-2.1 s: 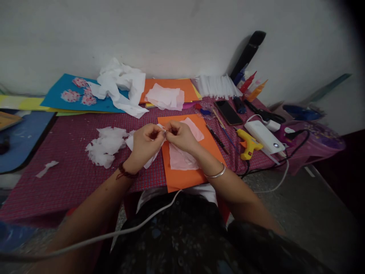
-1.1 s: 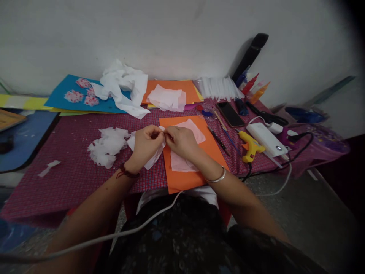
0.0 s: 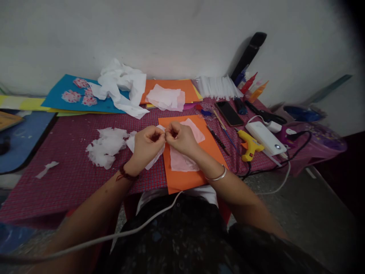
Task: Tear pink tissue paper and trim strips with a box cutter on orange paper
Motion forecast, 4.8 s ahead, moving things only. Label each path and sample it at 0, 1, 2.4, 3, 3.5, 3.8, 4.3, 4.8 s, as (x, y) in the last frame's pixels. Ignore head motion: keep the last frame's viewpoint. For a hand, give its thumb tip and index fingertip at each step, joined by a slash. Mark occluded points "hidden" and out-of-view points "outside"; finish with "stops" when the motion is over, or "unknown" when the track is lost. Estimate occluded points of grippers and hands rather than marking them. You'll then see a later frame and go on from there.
pale pink tissue paper sheet: (153, 151) (153, 150) (153, 154) (155, 150) (154, 151) (154, 149) (154, 143) (155, 141)
left hand: (163, 136)/(163, 140) (162, 134)/(166, 136) (164, 134)/(162, 138) (164, 136)/(160, 140) (163, 139)/(163, 141) (164, 143)/(159, 146) (168, 144)/(162, 152) (168, 139)/(165, 155)
right hand: (167, 135)/(168, 135) (167, 133)/(169, 135) (164, 142)/(163, 143) (160, 129)/(167, 139) (160, 134)/(167, 141) (161, 135)/(166, 141) (164, 141)/(167, 144) (170, 125)/(172, 127)

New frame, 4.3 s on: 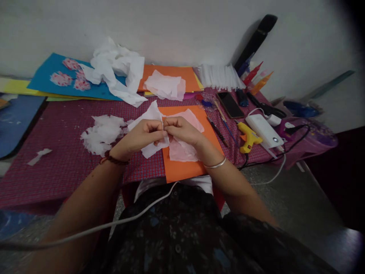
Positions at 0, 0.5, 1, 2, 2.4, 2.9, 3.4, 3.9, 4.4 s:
pale pink tissue paper sheet: (152, 132) (154, 130) (157, 138) (157, 141) (157, 142) (158, 139) (159, 140) (163, 140) (164, 134)
left hand: (167, 133)/(161, 141) (166, 128)/(163, 145) (163, 127)/(160, 133) (163, 129)/(163, 136) (160, 133)/(162, 138) (162, 131)/(160, 133) (164, 122)/(159, 135) (163, 130)/(156, 136) (163, 129)/(156, 137)
right hand: (163, 131)/(165, 134) (170, 114)/(172, 116) (163, 124)/(167, 125) (157, 124)/(169, 127) (165, 125)/(167, 124) (168, 123)/(168, 123) (165, 123)/(169, 125) (167, 126)/(165, 121) (169, 122)/(170, 120)

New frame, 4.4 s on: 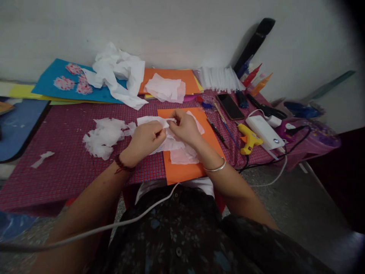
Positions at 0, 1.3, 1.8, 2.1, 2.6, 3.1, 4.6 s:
pale pink tissue paper sheet: (164, 135) (171, 111) (165, 122) (165, 124) (165, 126) (160, 121) (166, 114)
left hand: (163, 131)/(156, 139) (168, 137)/(165, 140) (163, 124)/(162, 129) (159, 125)/(157, 133) (164, 133)/(161, 138) (156, 119)/(149, 129) (157, 97)/(156, 104)
right hand: (170, 124)/(170, 121) (182, 108)/(182, 109) (168, 122)/(170, 123) (172, 120)/(171, 117) (169, 115)/(172, 122) (164, 118)/(169, 122) (170, 98)/(176, 103)

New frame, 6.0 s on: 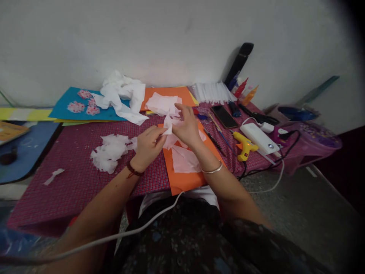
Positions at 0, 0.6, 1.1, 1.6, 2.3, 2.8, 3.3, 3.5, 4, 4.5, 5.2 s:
pale pink tissue paper sheet: (169, 130) (171, 132) (166, 128) (164, 135) (164, 139) (164, 138) (160, 133) (158, 132) (157, 137) (160, 144) (151, 139)
left hand: (164, 135)/(169, 135) (169, 145)/(170, 145) (158, 134)/(159, 125) (162, 127)/(159, 129) (165, 128)/(162, 128) (164, 128)/(159, 130) (152, 125)/(149, 126) (152, 126)/(151, 125) (153, 122)/(153, 119) (161, 134)/(161, 126) (151, 123)/(142, 107)
right hand: (169, 122)/(173, 105) (174, 127)/(169, 123) (169, 130)/(163, 126) (169, 126)/(166, 126) (166, 124)/(170, 128) (169, 124)/(172, 128) (176, 121)/(178, 125) (174, 119)/(176, 122) (168, 125)/(173, 128) (166, 129)/(169, 131) (160, 131)/(160, 120)

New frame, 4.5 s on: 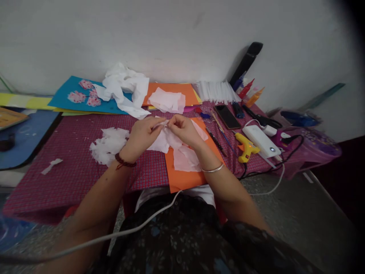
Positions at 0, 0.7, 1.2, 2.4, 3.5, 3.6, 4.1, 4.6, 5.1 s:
pale pink tissue paper sheet: (161, 140) (152, 134) (160, 125) (143, 112) (119, 113) (119, 113) (123, 116) (143, 125) (157, 134)
torn pink tissue paper piece: hidden hidden hidden (199, 97) (161, 121) (162, 123) (179, 77) (166, 102) (166, 102)
left hand: (162, 130)/(163, 121) (152, 117)/(145, 100) (165, 129)/(162, 129) (124, 106)/(120, 111) (112, 108)/(102, 103) (111, 108)/(101, 102) (118, 107)/(106, 106) (147, 115)/(139, 109) (164, 127)/(156, 125)
right hand: (167, 125)/(170, 127) (161, 126)/(162, 115) (169, 123)/(170, 125) (213, 86)/(209, 84) (163, 122)/(162, 125) (164, 122)/(163, 124) (181, 59)/(178, 61) (162, 118)/(161, 118) (161, 126)/(163, 124)

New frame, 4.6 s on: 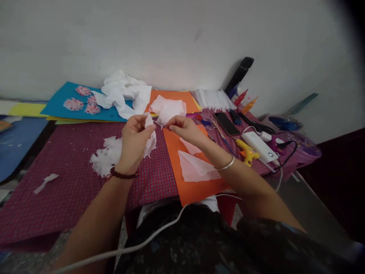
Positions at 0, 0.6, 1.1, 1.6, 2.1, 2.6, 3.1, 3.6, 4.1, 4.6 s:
pale pink tissue paper sheet: (151, 135) (165, 144) (164, 143) (164, 148) (164, 150) (165, 150) (164, 148) (164, 154) (165, 151) (167, 160)
left hand: (156, 126)/(147, 120) (172, 137)/(164, 136) (169, 132)/(169, 133) (171, 137)/(167, 135) (170, 138)/(170, 139) (169, 140)/(170, 142) (166, 141)/(167, 141) (169, 142)/(170, 143) (168, 142)/(168, 142) (175, 137)/(167, 139)
right hand: (169, 128)/(167, 127) (170, 136)/(171, 134) (170, 135)/(170, 133) (168, 136)/(173, 137) (169, 136)/(172, 137) (171, 138)/(172, 141) (169, 138)/(171, 140) (171, 141)/(174, 143) (174, 137)/(172, 132) (171, 137)/(175, 138)

